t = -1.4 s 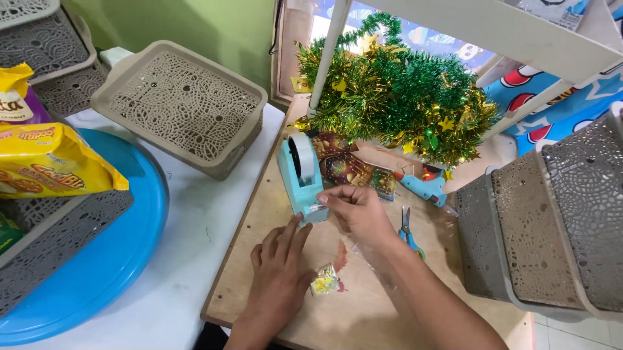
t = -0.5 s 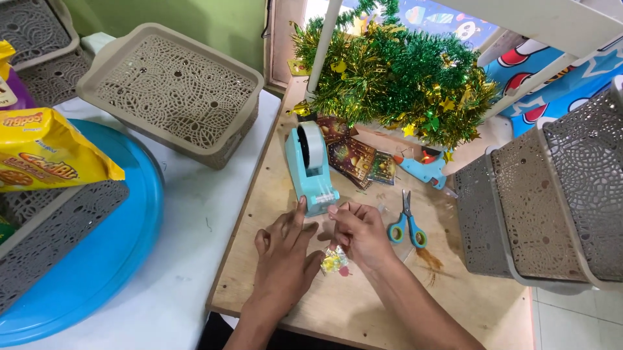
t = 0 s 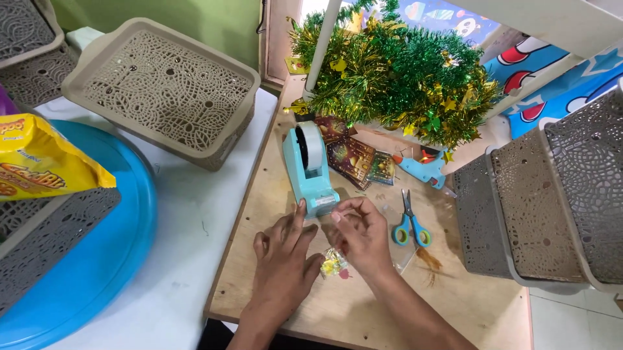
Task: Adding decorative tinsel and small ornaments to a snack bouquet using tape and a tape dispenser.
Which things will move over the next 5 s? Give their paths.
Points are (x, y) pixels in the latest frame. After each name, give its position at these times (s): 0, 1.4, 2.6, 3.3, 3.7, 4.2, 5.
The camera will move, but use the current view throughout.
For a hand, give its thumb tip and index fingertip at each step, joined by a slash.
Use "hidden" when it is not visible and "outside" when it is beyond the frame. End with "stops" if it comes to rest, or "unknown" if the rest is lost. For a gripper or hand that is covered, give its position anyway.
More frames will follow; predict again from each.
small shiny green-gold foil ornament: (333, 262) (333, 262) (333, 262) (328, 269) (313, 280) (311, 273) (307, 287)
left hand: (322, 258)/(315, 231) (322, 257)/(314, 230) (321, 260)/(316, 227) (318, 266)/(315, 262) (319, 277)/(312, 278) (310, 285)/(303, 274) (307, 302)/(304, 289)
right hand: (333, 215)/(337, 212) (334, 220)/(326, 219) (328, 229)/(333, 238) (344, 275)/(346, 281) (349, 290)/(354, 302) (309, 294)/(325, 302) (309, 293)/(333, 305)

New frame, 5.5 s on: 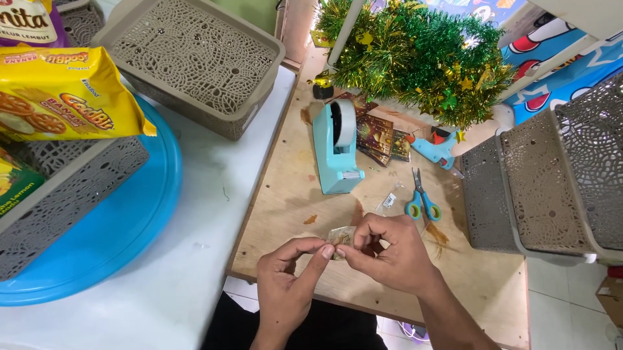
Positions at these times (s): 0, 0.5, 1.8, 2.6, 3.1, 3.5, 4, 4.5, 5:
small shiny green-gold foil ornament: (340, 241) (311, 237) (313, 243) (328, 237) (333, 232) (340, 242) (343, 240) (347, 242) (352, 243)
left hand: (330, 249)/(331, 248) (301, 244)/(300, 240) (296, 251)/(294, 242) (328, 257)/(333, 243) (329, 233)/(323, 220) (332, 229)/(334, 227) (339, 232)/(338, 224) (343, 231)/(343, 230) (348, 235)/(349, 229)
right hand: (337, 248)/(362, 253) (339, 249)/(342, 216) (331, 253)/(330, 219) (339, 245)/(331, 231) (341, 231)/(340, 230) (344, 231)/(339, 231) (345, 229)/(340, 231) (346, 228)/(343, 231) (349, 226)/(344, 229)

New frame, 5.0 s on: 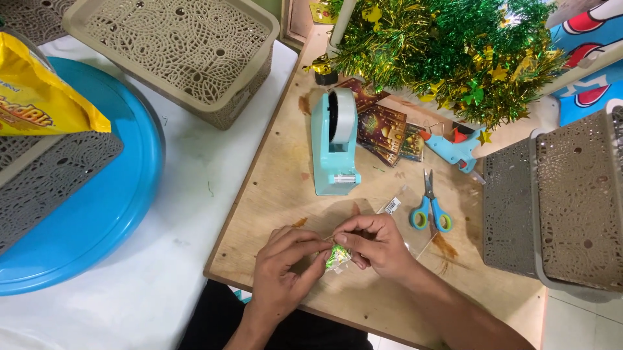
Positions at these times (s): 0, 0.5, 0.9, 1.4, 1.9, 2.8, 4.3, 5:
small shiny green-gold foil ornament: (338, 258) (331, 256) (330, 263) (314, 246) (319, 245) (331, 254) (321, 237) (323, 241)
left hand: (330, 252)/(332, 245) (329, 254)/(325, 240) (320, 249)/(322, 237) (301, 237)/(299, 233) (310, 249)/(309, 229) (336, 265)/(330, 242) (322, 254)/(305, 213) (320, 250)/(314, 218)
right hand: (338, 236)/(333, 238) (336, 240)/(332, 241) (333, 245)/(328, 244) (345, 250)/(328, 239) (330, 247)/(329, 233) (334, 245)/(332, 234) stops

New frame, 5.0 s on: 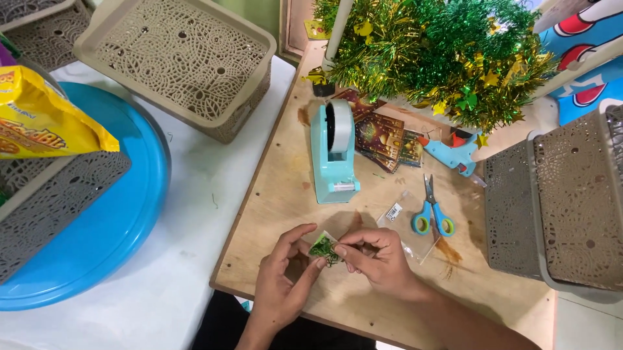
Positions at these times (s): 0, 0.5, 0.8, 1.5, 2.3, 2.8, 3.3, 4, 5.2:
left hand: (323, 259)/(315, 227) (325, 257)/(318, 238) (322, 256)/(323, 265) (328, 260)/(323, 251) (322, 258)/(315, 244) (312, 252)/(314, 256) (315, 260)/(316, 265) (319, 263)/(322, 267) (318, 255)/(318, 254)
right hand: (338, 248)/(335, 251) (339, 246)/(338, 255) (336, 251)/(337, 261) (344, 245)/(339, 244) (342, 246)/(335, 235) (342, 246)/(336, 235) (340, 250)/(331, 238) (337, 254)/(329, 240) (340, 259)/(343, 258)

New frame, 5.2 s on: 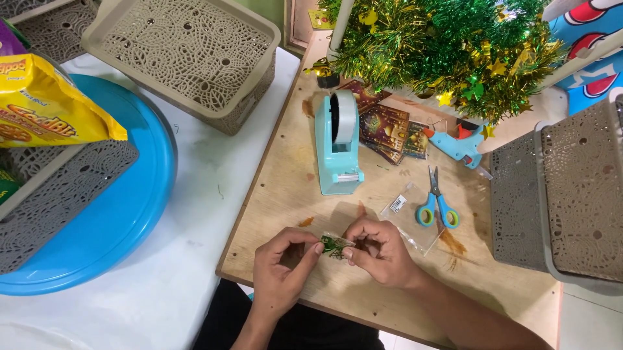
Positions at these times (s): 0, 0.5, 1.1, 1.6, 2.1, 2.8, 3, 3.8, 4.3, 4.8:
left hand: (321, 245)/(320, 243) (326, 249)/(327, 247) (330, 249)/(329, 245) (337, 255)/(335, 240) (320, 243)/(328, 243) (329, 252)/(327, 253) (329, 250)/(327, 252) (327, 252)/(328, 250) (324, 248)/(326, 250) (322, 245)/(320, 256)
right hand: (342, 248)/(346, 248) (337, 245)/(331, 252) (339, 242)/(329, 242) (348, 234)/(337, 233) (345, 239)/(334, 234) (335, 247)/(332, 250) (336, 247)/(332, 252) stops

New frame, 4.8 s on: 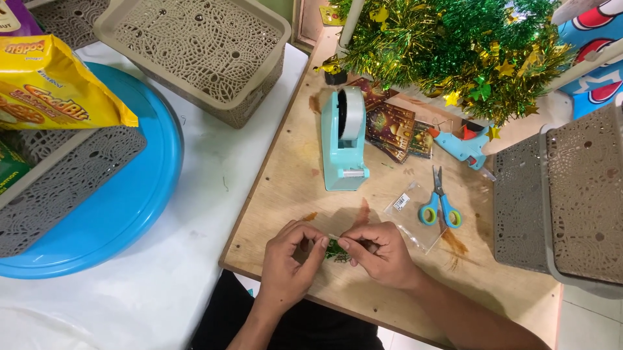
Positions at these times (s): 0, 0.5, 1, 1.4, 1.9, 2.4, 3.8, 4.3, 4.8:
small shiny green-gold foil ornament: (337, 250) (335, 243) (330, 237) (333, 236) (335, 232) (335, 236) (339, 241) (336, 249) (336, 249)
left hand: (327, 239)/(324, 249) (328, 240)/(327, 243) (317, 235)/(315, 242) (322, 239)/(317, 248) (331, 244)/(321, 256) (331, 248)/(320, 260) (341, 255)/(332, 231) (343, 211)/(327, 171) (338, 188)/(337, 168)
right hand: (340, 242)/(338, 249) (340, 240)/(338, 245) (341, 239)/(340, 244) (345, 233)/(342, 238) (350, 226)/(348, 219) (348, 229)/(345, 228) (346, 226)/(336, 215) (371, 163)/(359, 164) (356, 164)/(360, 175)

